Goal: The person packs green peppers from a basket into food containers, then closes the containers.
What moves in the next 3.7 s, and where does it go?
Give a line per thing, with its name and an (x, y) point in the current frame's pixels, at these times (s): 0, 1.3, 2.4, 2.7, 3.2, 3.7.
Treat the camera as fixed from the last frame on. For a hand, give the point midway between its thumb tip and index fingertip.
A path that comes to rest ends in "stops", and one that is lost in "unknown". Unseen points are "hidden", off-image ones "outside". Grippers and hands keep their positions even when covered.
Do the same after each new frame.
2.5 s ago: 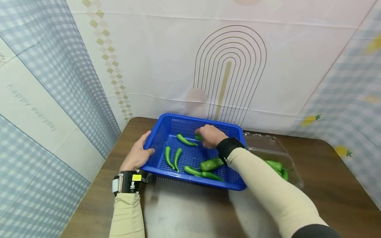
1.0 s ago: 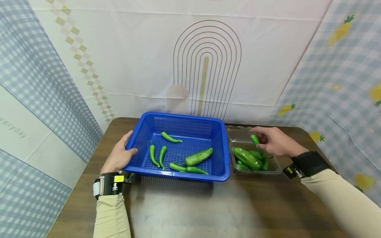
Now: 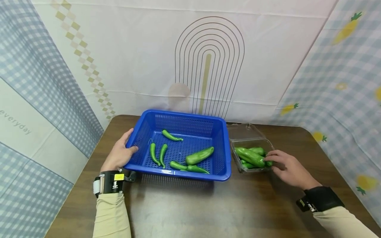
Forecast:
large thick green pepper: (250, 157) (250, 157) (250, 155) (248, 154) (252, 147) (251, 147)
right hand: (269, 165) (273, 157) (256, 158) (254, 157) (256, 147) (255, 147)

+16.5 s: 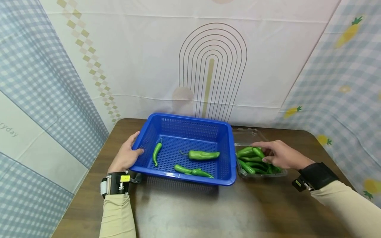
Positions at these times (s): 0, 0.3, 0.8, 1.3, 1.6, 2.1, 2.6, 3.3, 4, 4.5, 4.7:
slender curved green pepper: (260, 153) (262, 155) (261, 168) (261, 171) (261, 171) (266, 171) stops
large pale green pepper: (204, 155) (204, 155) (204, 155) (204, 155) (204, 155) (204, 155) (204, 155) (201, 157) (196, 162) (204, 152) (204, 152)
small curved green pepper: (183, 170) (183, 170) (183, 170) (183, 170) (183, 170) (183, 170) (183, 170) (183, 170) (188, 164) stops
right hand: (258, 152) (259, 155) (264, 165) (263, 169) (262, 170) (263, 157) (223, 142) (201, 170) (199, 164) stops

